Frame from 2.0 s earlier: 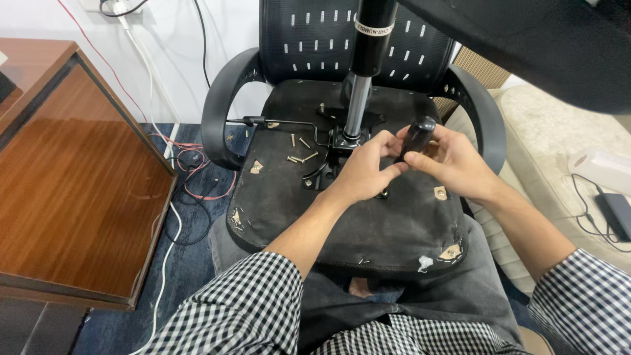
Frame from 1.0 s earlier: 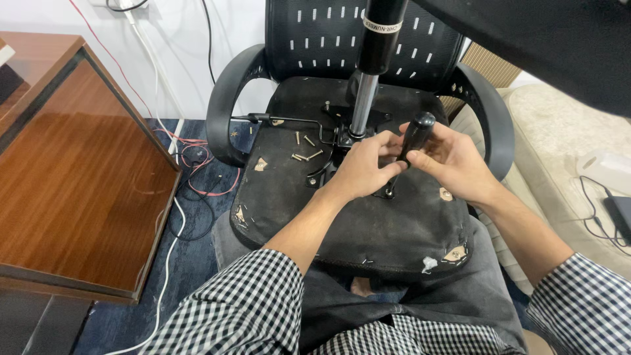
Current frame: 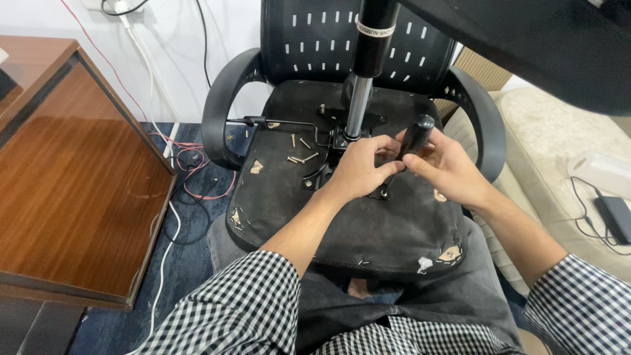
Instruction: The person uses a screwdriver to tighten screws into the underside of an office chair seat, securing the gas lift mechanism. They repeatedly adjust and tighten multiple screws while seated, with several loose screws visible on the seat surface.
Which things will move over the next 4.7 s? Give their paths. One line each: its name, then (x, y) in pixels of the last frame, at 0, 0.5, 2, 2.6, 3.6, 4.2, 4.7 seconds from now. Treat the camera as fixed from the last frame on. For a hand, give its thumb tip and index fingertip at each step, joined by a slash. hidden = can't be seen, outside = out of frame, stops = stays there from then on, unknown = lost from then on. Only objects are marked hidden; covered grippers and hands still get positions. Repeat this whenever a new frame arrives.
left hand: (405, 166)/(405, 151) (408, 165)/(409, 146) (409, 172)/(402, 157) (402, 166)/(402, 154) (399, 157)/(395, 136) (409, 166)/(403, 148) (407, 161)/(397, 148)
right hand: (407, 160)/(401, 138) (412, 164)/(403, 143) (408, 163)/(406, 137) (415, 156)/(408, 131) (411, 147)/(406, 116) (412, 150)/(408, 125) (408, 150)/(409, 119)

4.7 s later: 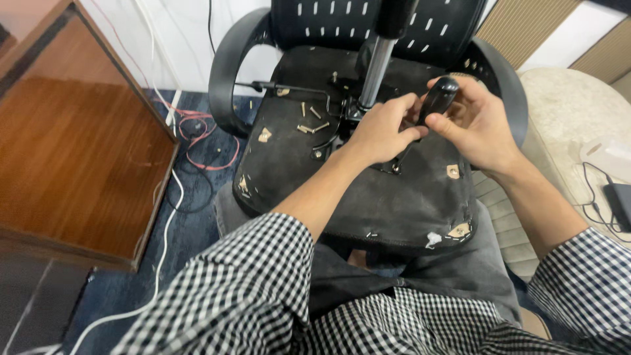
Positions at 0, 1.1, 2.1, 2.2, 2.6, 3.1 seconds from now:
black-handled screwdriver: (434, 106) (442, 112) (437, 118) (439, 116) (438, 118) (444, 130)
left hand: (426, 132)/(415, 118) (428, 137)/(428, 117) (428, 145)/(417, 129) (431, 144)/(427, 127) (429, 145)/(421, 127) (433, 152)/(432, 124)
right hand: (429, 119)/(433, 85) (444, 124)/(441, 95) (437, 131)/(433, 104) (433, 128)/(435, 101) (437, 134)/(436, 104) (442, 145)/(442, 115)

